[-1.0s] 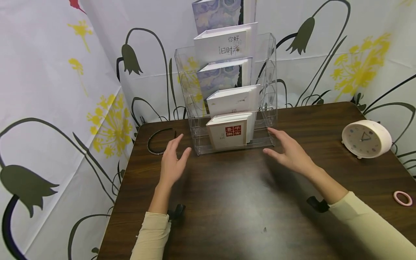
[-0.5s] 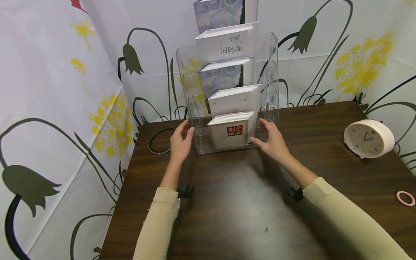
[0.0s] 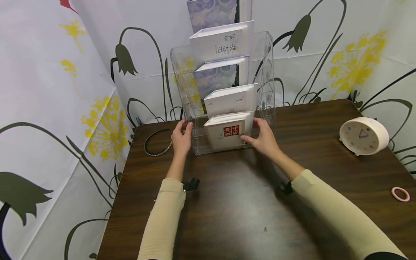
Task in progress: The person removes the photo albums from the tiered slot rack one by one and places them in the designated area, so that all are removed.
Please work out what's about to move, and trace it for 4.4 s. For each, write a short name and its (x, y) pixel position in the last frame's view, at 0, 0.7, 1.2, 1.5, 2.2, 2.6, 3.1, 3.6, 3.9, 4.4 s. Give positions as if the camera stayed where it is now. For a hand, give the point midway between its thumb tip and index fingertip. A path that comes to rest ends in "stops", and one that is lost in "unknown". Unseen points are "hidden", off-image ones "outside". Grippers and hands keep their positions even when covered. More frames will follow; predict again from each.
beige photo album with red character squares: (228, 134) (228, 135) (226, 136) (233, 132) (301, 112) (309, 127) (301, 130) stops
right hand: (239, 129) (232, 132) (233, 133) (240, 130) (304, 117) (313, 126) (308, 127) (308, 129) (309, 131) (307, 134)

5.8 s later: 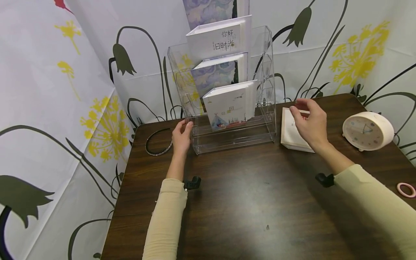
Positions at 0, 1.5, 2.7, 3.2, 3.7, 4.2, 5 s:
white photo album with tent illustration: (229, 107) (230, 109) (247, 106) (286, 140) (325, 182) (332, 186) (333, 186)
right hand: (284, 104) (238, 107) (255, 108) (292, 139) (329, 178) (335, 181) (341, 179)

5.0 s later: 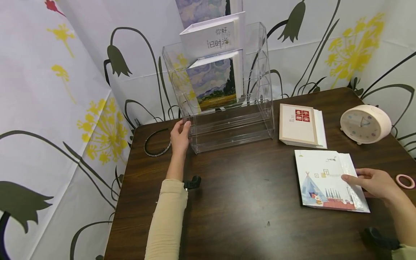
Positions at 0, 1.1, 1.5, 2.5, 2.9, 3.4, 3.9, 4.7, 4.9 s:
white photo album with tent illustration: (330, 181) (326, 180) (306, 186) stops
right hand: (339, 174) (339, 173) (341, 168) (274, 135) (245, 100) (230, 78) (228, 77) (226, 81) (226, 81)

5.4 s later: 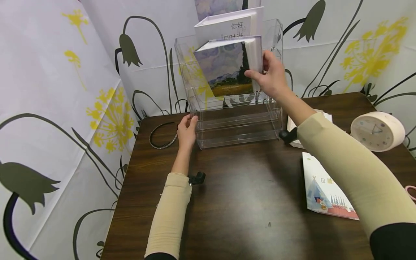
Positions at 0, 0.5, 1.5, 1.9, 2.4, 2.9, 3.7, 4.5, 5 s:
photo album with wheat field painting: (228, 69) (254, 92) (266, 176) stops
right hand: (241, 68) (265, 90) (272, 169) (273, 169) (274, 165) (274, 167) (271, 169) (272, 108) (268, 103)

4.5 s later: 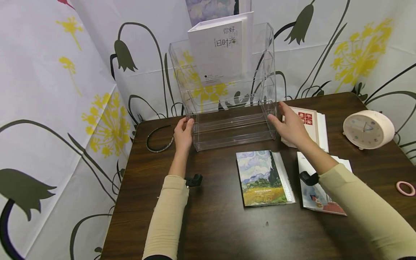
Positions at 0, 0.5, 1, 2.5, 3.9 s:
left hand: (184, 118) (184, 118) (184, 118) (172, 76) (200, 54)

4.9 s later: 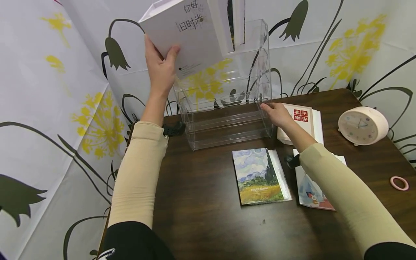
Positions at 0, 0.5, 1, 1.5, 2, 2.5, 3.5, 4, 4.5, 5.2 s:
white photo album with black Chinese writing: (188, 35) (176, 114) (192, 172) (200, 181) (201, 181) stops
left hand: (165, 41) (153, 113) (169, 164) (178, 173) (178, 173) (178, 175) (175, 177) (166, 154) (173, 105) (183, 50)

